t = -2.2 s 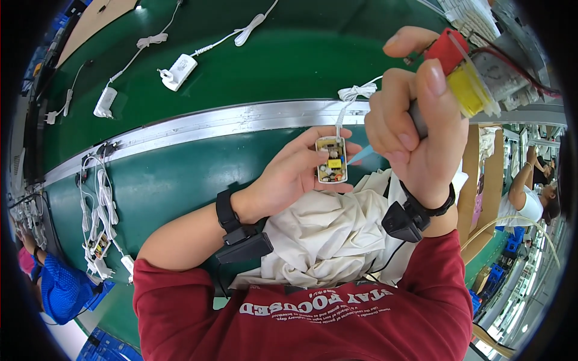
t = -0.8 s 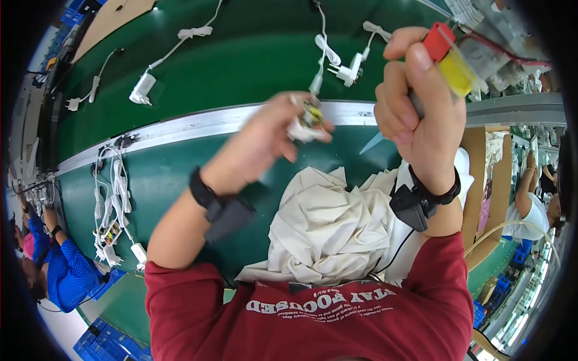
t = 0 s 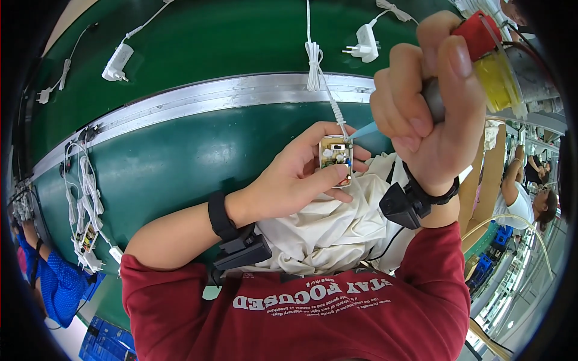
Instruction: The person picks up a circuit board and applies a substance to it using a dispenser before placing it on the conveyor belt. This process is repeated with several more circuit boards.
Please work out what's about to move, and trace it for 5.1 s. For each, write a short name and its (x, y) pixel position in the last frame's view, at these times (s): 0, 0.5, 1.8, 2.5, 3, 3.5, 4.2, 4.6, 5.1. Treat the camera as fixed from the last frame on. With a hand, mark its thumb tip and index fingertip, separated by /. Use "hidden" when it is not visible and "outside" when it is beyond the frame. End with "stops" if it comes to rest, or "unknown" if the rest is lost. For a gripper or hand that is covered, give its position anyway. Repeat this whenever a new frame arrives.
glue dispenser with blue nozzle: (493, 83) (508, 117) (504, 116) (504, 114) hidden hidden hidden hidden (492, 154)
white adapter with circuit board: (335, 161) (326, 153) (322, 154) (325, 154) (326, 155) (332, 153) (328, 150) (327, 149) (333, 152)
left hand: (346, 167)/(355, 134) (334, 153)/(344, 125) (328, 155)/(340, 124) (331, 152)/(344, 125) (332, 154)/(345, 128) (338, 154)/(353, 127) unknown
right hand: (493, 48)/(431, 38) (484, 50)/(405, 46) (467, 48)/(412, 57) (465, 58)/(412, 57) unknown

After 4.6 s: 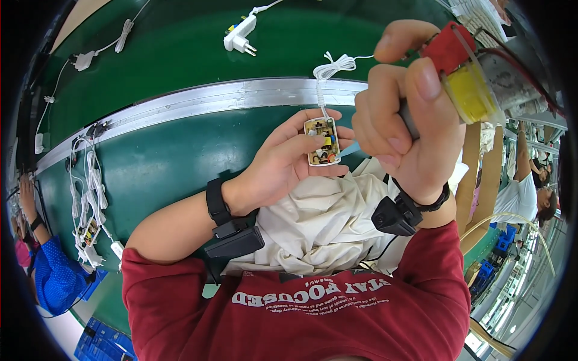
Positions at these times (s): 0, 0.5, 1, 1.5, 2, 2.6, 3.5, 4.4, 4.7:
glue dispenser with blue nozzle: hidden (452, 105) (539, 116) (550, 97) (528, 75) (466, 56) (438, 79) (443, 89) (440, 89)
white adapter with circuit board: (322, 142) (329, 145) (340, 141) (373, 88) (397, 48) (397, 48) (397, 48) hidden hidden
white adapter with circuit board: (240, 33) (240, 33) (240, 33) (240, 33) (296, 99) (336, 154) (319, 139) (324, 144) (324, 143)
left hand: (322, 133)/(339, 115) (315, 128)/(343, 117) (349, 125)/(368, 104) (399, 41)/(395, 19) (312, 63)/(310, 67) (347, 155)/(355, 125) (319, 135)/(330, 113) (316, 127)/(337, 118) (316, 127)/(337, 118)

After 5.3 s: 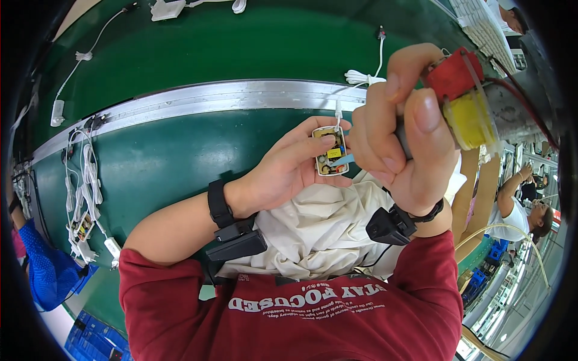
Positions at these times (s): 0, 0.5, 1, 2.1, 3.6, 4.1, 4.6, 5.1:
glue dispenser with blue nozzle: (472, 120) (472, 122) (489, 115) (519, 94) (541, 98) (526, 94) (521, 99) (516, 98)
white adapter with circuit board: (330, 151) (332, 156) (355, 161) (413, 168) hidden hidden hidden hidden
white adapter with circuit board: (167, 8) (167, 8) (167, 8) (167, 8) (384, 146) (367, 155) stops
left hand: (329, 134)/(348, 126) (331, 138)/(348, 128) (335, 135)/(356, 130) (334, 119)/(368, 127) (367, 115)/(377, 110) (367, 156)/(376, 131) (363, 154)/(372, 128) unknown

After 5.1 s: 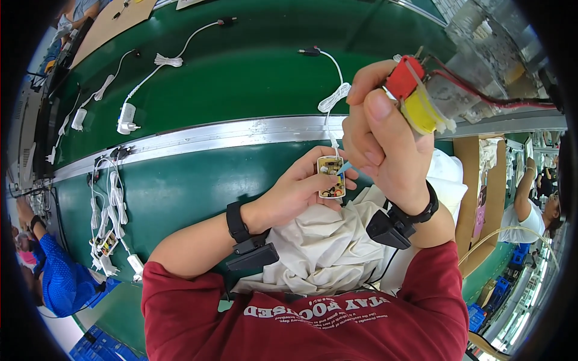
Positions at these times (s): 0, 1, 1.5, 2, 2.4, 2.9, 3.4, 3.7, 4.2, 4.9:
glue dispenser with blue nozzle: (425, 106) (425, 106) (422, 126) (412, 132) (406, 138) (398, 144) (419, 130) (426, 131) stops
white adapter with circuit board: (333, 178) (340, 184) (328, 181) (316, 182) (317, 185) (315, 190) (333, 189) (343, 186) (339, 183) (338, 185)

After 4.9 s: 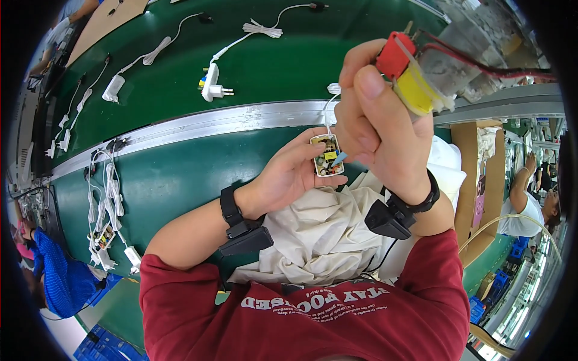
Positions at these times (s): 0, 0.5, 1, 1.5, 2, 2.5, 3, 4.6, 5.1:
glue dispenser with blue nozzle: (415, 89) (415, 95) (454, 62) (507, 82) (509, 80) (481, 72) (423, 64) (368, 105) (415, 83)
white adapter with circuit board: (327, 155) (330, 158) (338, 160) (383, 112) hidden hidden hidden hidden hidden
white adapter with circuit board: (210, 81) (210, 81) (210, 81) (210, 81) (210, 81) (323, 104) (338, 156) (301, 152) (335, 82)
left hand: (323, 142)/(341, 132) (321, 145)/(343, 136) (331, 148)/(352, 133) (409, 97)/(409, 76) (423, 62)/(415, 33) (303, 72)/(298, 81) (346, 164)/(352, 143) (306, 139)/(327, 129) (336, 104)/(339, 86)
right hand: (368, 63)/(348, 70) (381, 81)/(347, 79) (412, 31)/(385, 39) (488, 43)/(465, 49) (502, 52)/(483, 55) (449, 35)/(425, 48) (381, 37)/(382, 49) (336, 73)/(307, 79) (370, 45)/(326, 51)

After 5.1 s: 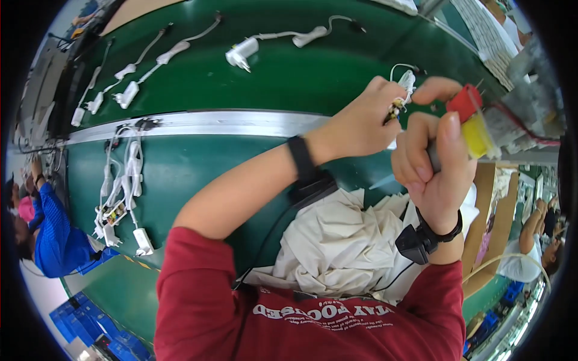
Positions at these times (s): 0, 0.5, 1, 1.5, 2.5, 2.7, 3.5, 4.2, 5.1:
glue dispenser with blue nozzle: (476, 135) (508, 154) (474, 111) (445, 109) (414, 132) (408, 137) (441, 135) (465, 141) (454, 113)
white adapter with circuit board: (242, 52) (254, 49) (358, 179) (361, 173) (344, 164) (344, 164) (349, 128) (358, 95) (358, 95)
white adapter with circuit board: (127, 95) (127, 95) (127, 95) (127, 95) (127, 95) (127, 95) (127, 95) (205, 83) (357, 188)
left hand: (387, 129)/(390, 113) (254, 51)/(243, 37) (375, 170)/(373, 162) (367, 177)/(376, 155) (346, 162)/(357, 148) (345, 158)/(359, 148) (367, 131)/(373, 113) (216, 73)/(209, 71) (366, 180)/(375, 162)
right hand: (457, 103)/(416, 92) (479, 119)/(451, 105) (454, 82)/(426, 78) (419, 82)/(394, 85) (406, 106)/(375, 110) (401, 112)/(371, 114) (435, 114)/(389, 99) (433, 110)/(406, 103) (437, 85)/(406, 84)

